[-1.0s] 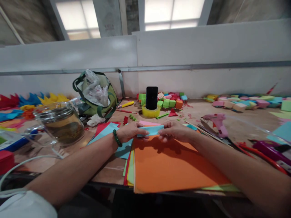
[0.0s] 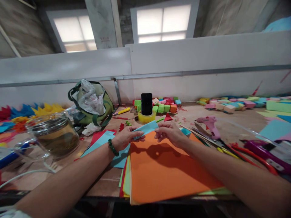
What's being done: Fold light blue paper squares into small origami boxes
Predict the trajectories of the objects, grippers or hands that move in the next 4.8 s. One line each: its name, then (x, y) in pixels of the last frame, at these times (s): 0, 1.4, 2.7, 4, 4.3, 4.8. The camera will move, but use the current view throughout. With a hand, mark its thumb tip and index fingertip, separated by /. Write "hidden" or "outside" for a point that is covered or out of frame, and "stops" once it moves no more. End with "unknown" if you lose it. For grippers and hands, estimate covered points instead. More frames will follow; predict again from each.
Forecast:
light blue folded origami paper: (146, 128) (150, 145) stops
left hand: (146, 133)/(144, 133) (147, 149)/(144, 149) (145, 150)/(140, 153) (148, 167)/(144, 152) (147, 169)/(149, 152) (146, 170)/(149, 152)
right hand: (156, 130)/(156, 132) (151, 145)/(150, 137) (154, 148)/(158, 152) (156, 145)/(163, 146) (156, 141)/(164, 142) (152, 145)/(159, 145)

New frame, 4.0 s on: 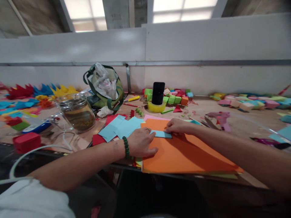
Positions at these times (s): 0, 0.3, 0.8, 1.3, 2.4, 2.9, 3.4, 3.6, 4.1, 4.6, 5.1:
light blue folded origami paper: (160, 134) (161, 134) (159, 134) (157, 134) (162, 133) (161, 125) (158, 126) (159, 125) (157, 126) (159, 130) (160, 134)
left hand: (158, 149)/(154, 137) (156, 150)/(159, 137) (156, 151)/(159, 137) (156, 151)/(159, 138) (160, 137)/(156, 132) (160, 128)/(161, 127) (164, 124)/(163, 123) (162, 123)/(163, 122) (159, 120)/(156, 123) (163, 123)/(161, 124) (164, 125)/(161, 126)
right hand: (165, 132)/(172, 134) (166, 129)/(173, 130) (161, 132)/(168, 133) (161, 138)/(168, 137) (169, 139)/(168, 132) (165, 124)/(164, 126) (163, 119)/(161, 112) (162, 119)/(160, 112) (162, 119)/(161, 110) (163, 118)/(161, 111) (163, 118)/(159, 111)

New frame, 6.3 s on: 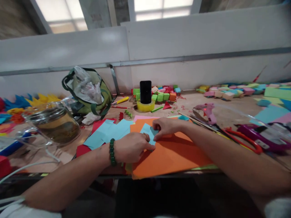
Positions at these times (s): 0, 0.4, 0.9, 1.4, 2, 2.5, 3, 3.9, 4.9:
light blue folded origami paper: (149, 133) (149, 134) (149, 135) (150, 133) (147, 136) (145, 127) (150, 125) (146, 125) (150, 122)
left hand: (141, 148)/(154, 151) (140, 154)/(152, 153) (140, 155)/(146, 159) (140, 159)/(152, 154) (144, 131)/(145, 117) (140, 128)/(146, 129) (139, 126)/(141, 126) (140, 133)/(144, 137) (147, 135)/(148, 123)
right hand: (155, 139)/(156, 131) (157, 133)/(155, 129) (157, 135)/(156, 129) (154, 144)/(152, 127) (158, 126)/(147, 123) (144, 135)/(148, 132) (158, 122)/(151, 117) (158, 133)/(151, 136) (156, 120)/(154, 116)

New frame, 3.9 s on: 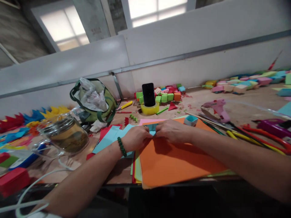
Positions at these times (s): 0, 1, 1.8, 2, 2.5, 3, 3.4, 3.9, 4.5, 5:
light blue folded origami paper: (152, 130) (156, 126) (158, 131) (161, 135) (155, 131) (153, 128) (153, 129) (151, 129) (159, 138) (155, 127)
left hand: (147, 138)/(151, 142) (154, 140)/(154, 127) (144, 135)/(147, 135) (148, 139)/(153, 138) (147, 140)/(152, 141) (148, 134)/(148, 136) (147, 133)/(150, 127) unknown
right hand: (165, 137)/(158, 140) (162, 123)/(160, 119) (165, 127)/(155, 123) (169, 131)/(161, 135) (170, 134)/(159, 133) (162, 132)/(164, 135) (157, 133)/(157, 125) (163, 132)/(161, 124) (158, 123)/(157, 121) (160, 123)/(157, 113)

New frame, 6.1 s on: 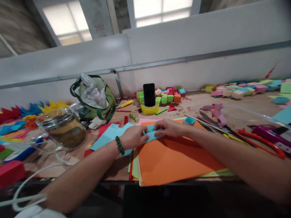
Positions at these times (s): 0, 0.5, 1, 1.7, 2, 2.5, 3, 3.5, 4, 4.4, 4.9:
light blue folded origami paper: (152, 133) (151, 132) (151, 132) (150, 127) (153, 107) (153, 114) (150, 113) (149, 114) (154, 130) (159, 111) (153, 117)
left hand: (148, 137)/(146, 136) (148, 137)/(145, 133) (148, 139)/(141, 130) (143, 122)/(146, 120) (149, 106)/(144, 99) (153, 109)/(150, 109) (148, 106)/(145, 115) (145, 106)/(145, 112) (153, 118)/(151, 119) (153, 113)/(153, 112) (154, 119)/(151, 115)
right hand: (156, 135)/(157, 134) (154, 137)/(158, 130) (161, 137)/(162, 130) (157, 114)/(156, 112) (157, 107)/(159, 105) (159, 110)/(159, 105) (156, 114)/(162, 113) (161, 111)/(164, 115) (156, 119)/(153, 113) (161, 109)/(164, 104) (159, 109)/(163, 102)

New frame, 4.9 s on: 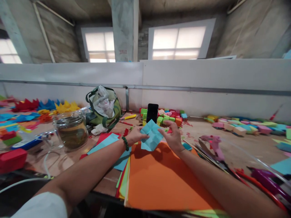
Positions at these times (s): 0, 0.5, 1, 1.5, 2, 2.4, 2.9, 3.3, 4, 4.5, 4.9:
light blue folded origami paper: (151, 136) (150, 139) (149, 152) (150, 151) (150, 150) (151, 149) (152, 151) (151, 150) (148, 155) (150, 155) (150, 152)
left hand: (151, 138)/(150, 133) (146, 142)/(147, 138) (143, 154)/(149, 147) (147, 145)/(146, 145) (144, 146)/(145, 144) (144, 144)/(145, 144) (145, 146)/(148, 145) (137, 148)/(144, 145) (145, 147)/(145, 144) (149, 151)/(148, 147) (147, 146)/(149, 142)
right hand: (158, 130)/(163, 123) (162, 125)/(163, 129) (153, 141)/(152, 137) (154, 144)/(151, 142) (156, 147)/(154, 143) (156, 144)/(155, 140) (155, 145)/(155, 143) (156, 143)/(156, 142) (158, 145)/(157, 144) (155, 144)/(151, 136) (152, 140)/(151, 133)

